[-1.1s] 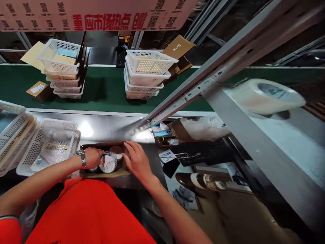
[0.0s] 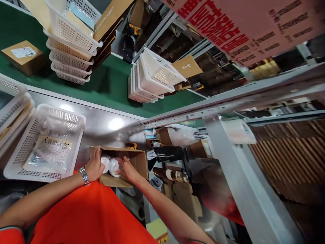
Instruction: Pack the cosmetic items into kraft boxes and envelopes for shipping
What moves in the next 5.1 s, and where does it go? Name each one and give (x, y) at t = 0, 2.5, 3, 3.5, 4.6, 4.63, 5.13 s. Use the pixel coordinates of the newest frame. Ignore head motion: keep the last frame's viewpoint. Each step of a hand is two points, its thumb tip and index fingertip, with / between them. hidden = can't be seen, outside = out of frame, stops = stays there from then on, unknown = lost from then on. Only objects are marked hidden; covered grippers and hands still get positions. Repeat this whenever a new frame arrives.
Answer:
kraft cardboard box: (122, 167) (173, 215) stops
white jar with pink base: hidden (62, 172) (140, 159) (131, 152) (134, 173) (136, 173) (116, 191)
bubble-wrapped white jar: (115, 167) (124, 164) stops
clear bubble wrap bag: (55, 130) (47, 141) (50, 148) (53, 155) (108, 183) (108, 180) (113, 163)
left hand: (101, 164)/(100, 146) (39, 147)/(38, 151) unknown
right hand: (116, 172)/(114, 160) (63, 175)/(65, 168) (140, 163)/(142, 153) (136, 153)/(132, 150) (139, 171)/(130, 167) (139, 170)/(131, 166) (124, 188)/(115, 179)

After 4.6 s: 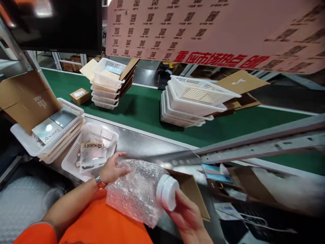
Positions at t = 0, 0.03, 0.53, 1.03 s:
white jar with pink base: (168, 192) (170, 192) (140, 189) (162, 179)
clear bubble wrap bag: (135, 190) (135, 187) (140, 168) (140, 166)
left hand: (133, 170)/(126, 156) (130, 167)/(123, 153) (136, 175)/(140, 175) (134, 165)/(132, 174)
right hand: (172, 188)/(163, 185) (172, 187)/(164, 184) (148, 187)/(141, 182) (162, 179)/(164, 178)

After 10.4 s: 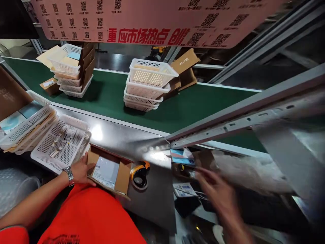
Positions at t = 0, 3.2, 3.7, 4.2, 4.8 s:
kraft cardboard box: (108, 173) (103, 162) (102, 162) (100, 162) (104, 164)
flat silver beauty pouch: (106, 172) (104, 164) (104, 164) (103, 170) (103, 165)
bunch of small cosmetic vials: (59, 146) hidden (64, 132) (114, 156) (107, 153)
right hand: (194, 168)/(191, 169) (107, 164)/(105, 151) (104, 174)/(106, 160) (105, 175)/(105, 168) (106, 180)/(100, 176)

